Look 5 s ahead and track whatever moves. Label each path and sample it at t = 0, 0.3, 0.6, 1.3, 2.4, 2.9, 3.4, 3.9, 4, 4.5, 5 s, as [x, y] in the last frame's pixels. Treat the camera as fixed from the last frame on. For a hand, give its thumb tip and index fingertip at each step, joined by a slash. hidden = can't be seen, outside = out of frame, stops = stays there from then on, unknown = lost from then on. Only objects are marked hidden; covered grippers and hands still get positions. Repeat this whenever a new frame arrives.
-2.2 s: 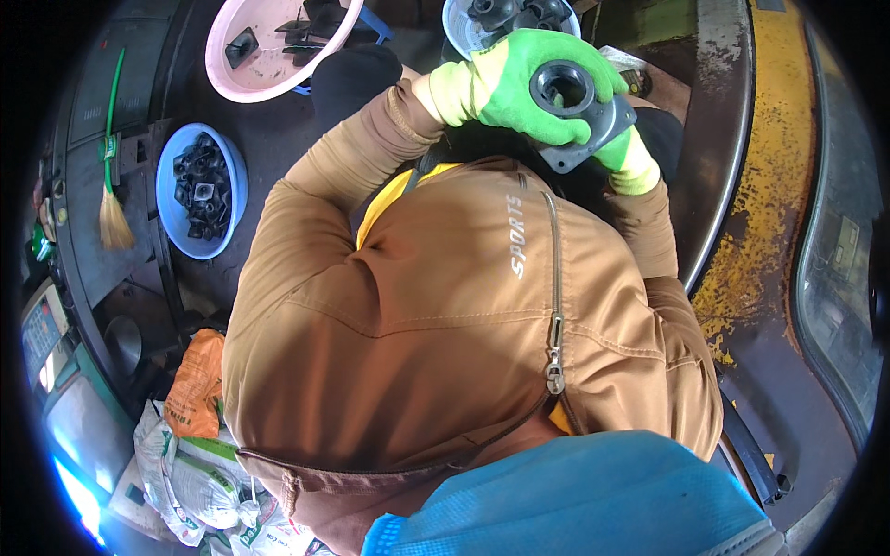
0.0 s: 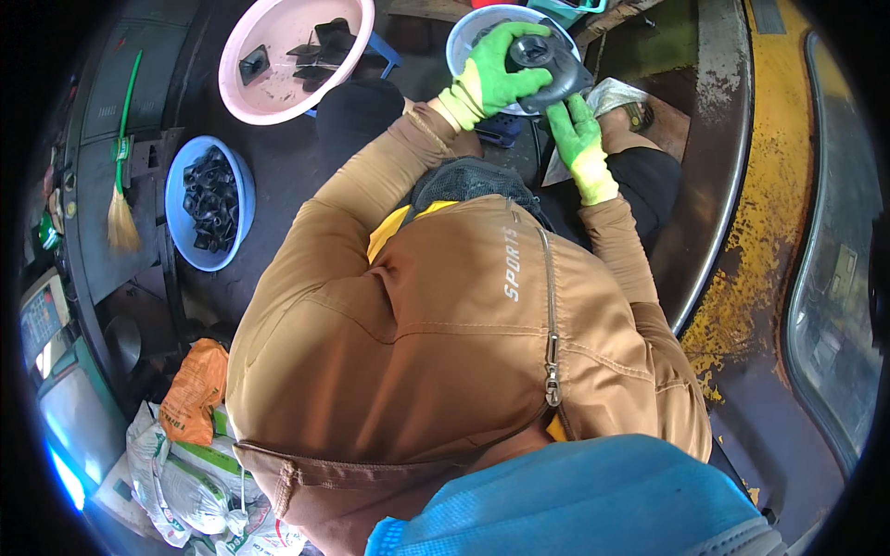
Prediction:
black plastic horn with square flange: [544, 68] [563, 98] [566, 104] [546, 137] [560, 131] [573, 90] [559, 108] [550, 120] [543, 88] [475, 31] [565, 111]
left hand: [543, 78]/[542, 38] [580, 118]/[574, 67] [584, 127]/[581, 75] [544, 161]/[592, 128] [567, 159]/[588, 123] [567, 130]/[587, 69] [573, 139]/[593, 92] [561, 148]/[588, 107] [569, 112]/[578, 64] [547, 69]/[535, 25] [593, 140]/[580, 75]
right hand: [553, 103]/[555, 90] [535, 107]/[554, 78] [538, 115]/[552, 81] [533, 148]/[532, 105] [546, 152]/[540, 108] [548, 116]/[552, 80] [531, 126]/[546, 76] [533, 145]/[528, 96] [558, 108]/[553, 82] [606, 104]/[591, 94] [540, 113]/[560, 72]

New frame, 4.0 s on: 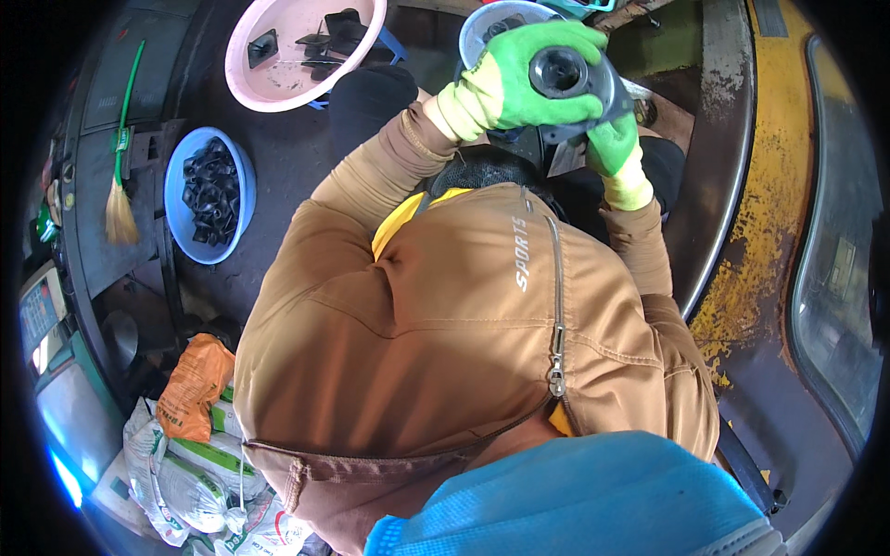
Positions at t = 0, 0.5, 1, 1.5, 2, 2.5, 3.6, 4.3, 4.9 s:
black plastic horn with square flange: [569, 83] [501, 26] [590, 106] [586, 123] [575, 151] [579, 68] [522, 43] [426, 8] [356, 30]
small deburring knife: hidden [619, 104] hidden hidden hidden hidden [560, 84] stops
left hand: [593, 107]/[603, 62] [569, 66]/[558, 23] [615, 134]/[605, 73] [598, 151]/[615, 103] [574, 178]/[611, 147] [606, 91]/[596, 43] [535, 58]/[548, 23] [480, 16]/outside [399, 30]/outside
right hand: [576, 104]/[571, 79] [620, 102]/[605, 92] [562, 107]/[581, 69] [547, 151]/[554, 90] [543, 181]/[536, 131] [569, 62]/[557, 47] [579, 75]/[550, 94] [563, 75]/[567, 80] [558, 80]/[559, 83]

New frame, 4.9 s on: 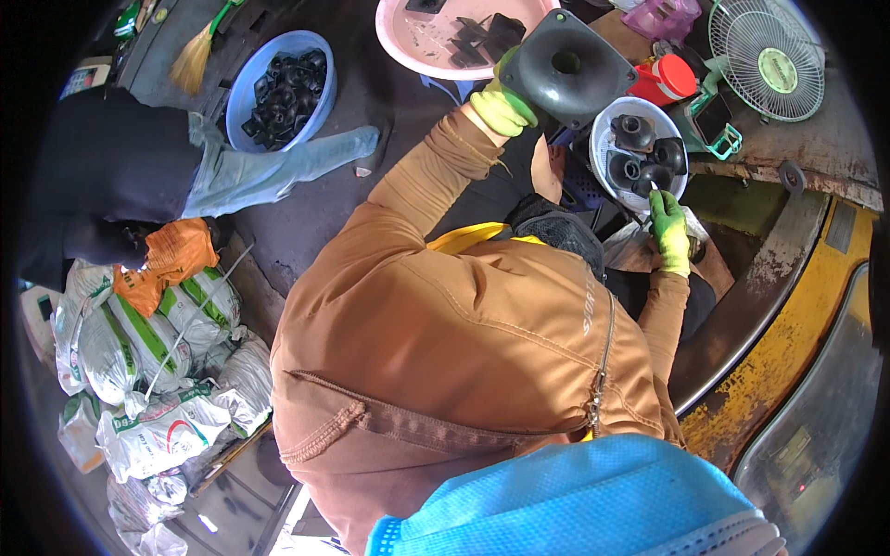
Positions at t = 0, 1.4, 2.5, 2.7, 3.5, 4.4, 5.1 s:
black plastic horn with square flange: [566, 65] [647, 227] [351, 141] hidden hidden hidden hidden
black plastic horn with square flange: [633, 132] [633, 132] [633, 132] [633, 132] [636, 132] [669, 189] [658, 162]
small deburring knife: [656, 195] hidden hidden hidden [704, 224] [658, 247] [652, 231]
left hand: [596, 93]/[606, 55] [640, 258]/[676, 234] [361, 137]/[356, 141] [305, 113]/[301, 108] [614, 143]/[631, 136] [692, 221]/[713, 192] [671, 184]/[677, 148]
right hand: [654, 194]/[651, 196] [611, 237]/[623, 186] [672, 201]/[659, 201] [676, 204]/[662, 204] [724, 212]/[716, 207] [700, 211]/[683, 191] [646, 193]/[645, 177]

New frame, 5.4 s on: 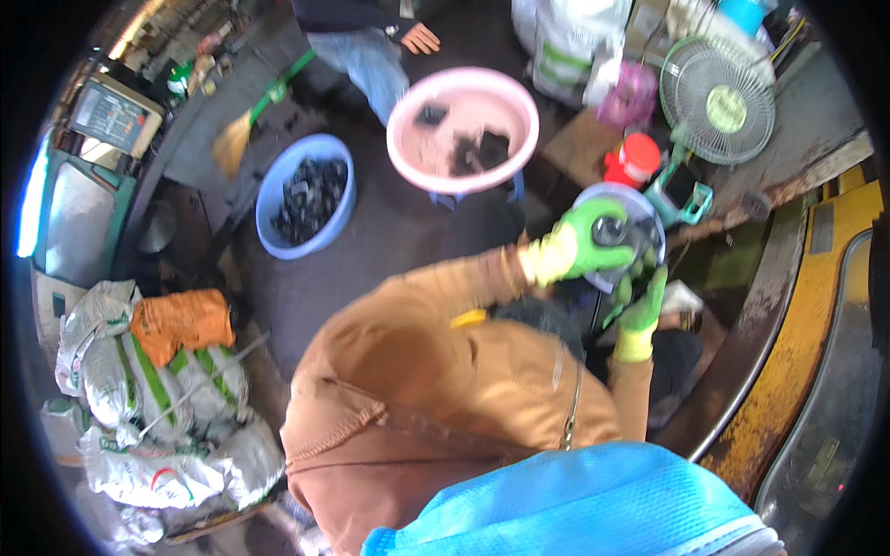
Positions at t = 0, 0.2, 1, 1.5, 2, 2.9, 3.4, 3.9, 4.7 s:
black plastic horn with square flange: [622, 239] [621, 276] [624, 265] [635, 284] [628, 289] [639, 275] [628, 297] [596, 327] [629, 296]
small deburring knife: [623, 295] [614, 320] hidden hidden hidden hidden hidden hidden hidden
left hand: [625, 259]/[620, 219] [615, 304]/[627, 259] [636, 292]/[636, 249] [647, 306]/[643, 261] [634, 313]/[644, 274] [650, 303]/[659, 248] [629, 315]/[649, 292] [575, 346]/[615, 348] [630, 321]/[655, 288]
right hand: [660, 269]/[645, 245] [644, 276]/[635, 252] [600, 288]/[618, 269] [621, 291]/[640, 270] [601, 300]/[627, 266] [610, 282]/[640, 257] [596, 305]/[613, 279] [591, 329]/[593, 290] [595, 302]/[626, 265]

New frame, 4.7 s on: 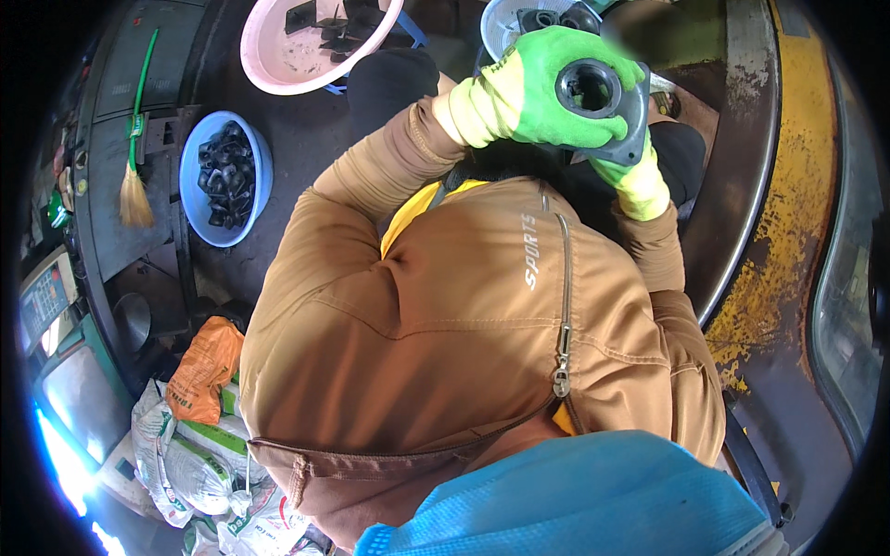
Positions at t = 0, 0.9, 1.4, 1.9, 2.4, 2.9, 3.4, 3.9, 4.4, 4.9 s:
black plastic horn with square flange: [598, 100] outside [304, 174] hidden hidden hidden hidden hidden hidden hidden
black plastic horn with square flange: hidden hidden hidden hidden [555, 36] [535, 19] [562, 45] [601, 66] [594, 87] [591, 73]
small deburring knife: hidden [581, 20] [601, 65] [626, 64] [664, 64] [640, 44] [601, 88] hidden hidden hidden
left hand: [614, 132]/[632, 83] outside [309, 174]/[294, 184] [224, 81]/[224, 61] [554, 38]/[556, 18] [549, 29]/[537, 6] [581, 67]/[579, 13] [625, 94]/[605, 31] [602, 117]/[619, 67] [586, 102]/[627, 64]
right hand: [557, 121]/[577, 63] [582, 24]/[585, 20] [598, 66]/[600, 62] [616, 30]/[604, 32] [677, 40]/[659, 31] [633, 29]/[628, 26] [611, 43]/[589, 33] [585, 70]/[584, 35] [565, 109]/[567, 68] [556, 105]/[560, 52]

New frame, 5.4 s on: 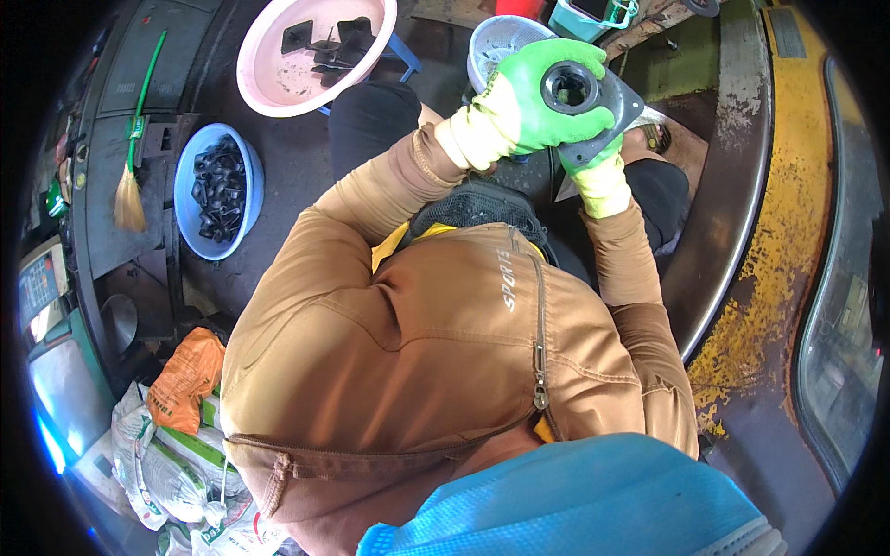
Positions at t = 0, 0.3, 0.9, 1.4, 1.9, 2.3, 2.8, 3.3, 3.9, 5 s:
black plastic horn with square flange: [583, 101] [571, 104] [546, 156] [582, 97] [566, 127] [550, 155] [566, 109] [548, 148] [577, 88] outside
left hand: [607, 126]/[598, 72] [585, 127]/[595, 84] [529, 191]/[593, 168] [606, 125]/[606, 73] [572, 161]/[599, 123] [541, 192]/[591, 164] [583, 138]/[595, 88] [541, 189]/[582, 157] [593, 122]/[595, 59] [487, 22]/outside
right hand: [542, 103]/[559, 71] [533, 129]/[550, 84] [526, 162]/[520, 118] [541, 98]/[557, 62] [540, 162]/[535, 99] [538, 160]/[529, 109] [531, 131]/[550, 77] [535, 169]/[525, 121] [545, 98]/[556, 66] [596, 66]/[564, 59]

